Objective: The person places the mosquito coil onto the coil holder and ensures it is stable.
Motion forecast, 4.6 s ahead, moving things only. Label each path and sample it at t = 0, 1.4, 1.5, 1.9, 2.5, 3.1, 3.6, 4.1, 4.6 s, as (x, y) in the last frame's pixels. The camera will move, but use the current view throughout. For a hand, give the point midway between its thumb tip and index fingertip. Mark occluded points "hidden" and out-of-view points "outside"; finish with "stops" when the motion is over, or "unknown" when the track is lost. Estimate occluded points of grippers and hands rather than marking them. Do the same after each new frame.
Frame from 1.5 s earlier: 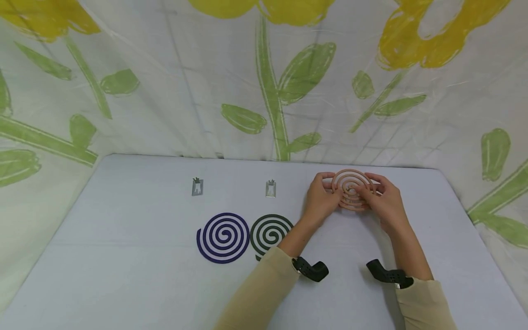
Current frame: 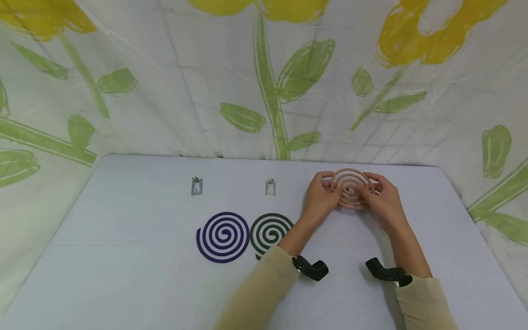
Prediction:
left hand: (334, 180) (335, 183) (334, 182) (332, 182) (331, 184) (330, 180) (324, 182) (314, 192) (276, 215)
right hand: (357, 179) (357, 180) (357, 180) (358, 181) (362, 179) (365, 178) (371, 174) (364, 177) (338, 201)

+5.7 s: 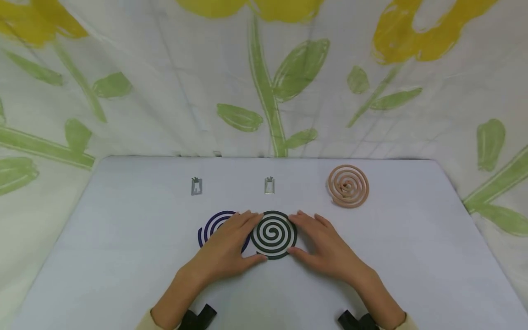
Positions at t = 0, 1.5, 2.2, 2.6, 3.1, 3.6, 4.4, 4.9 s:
dark green spiral mosquito coil: (274, 235) (274, 235) (272, 235) (272, 234) (273, 232) (271, 224) (272, 205) (272, 201)
left hand: (261, 238) (257, 238) (257, 238) (257, 237) (257, 234) (256, 228) (256, 208) (256, 196)
right hand: (287, 235) (284, 238) (284, 237) (284, 237) (284, 234) (284, 227) (283, 209) (284, 204)

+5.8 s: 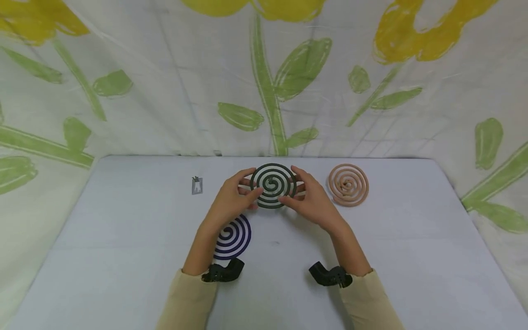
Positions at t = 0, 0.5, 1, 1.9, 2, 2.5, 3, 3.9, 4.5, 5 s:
left hand: (257, 180) (254, 173) stops
right hand: (281, 183) (278, 175) (281, 170) stops

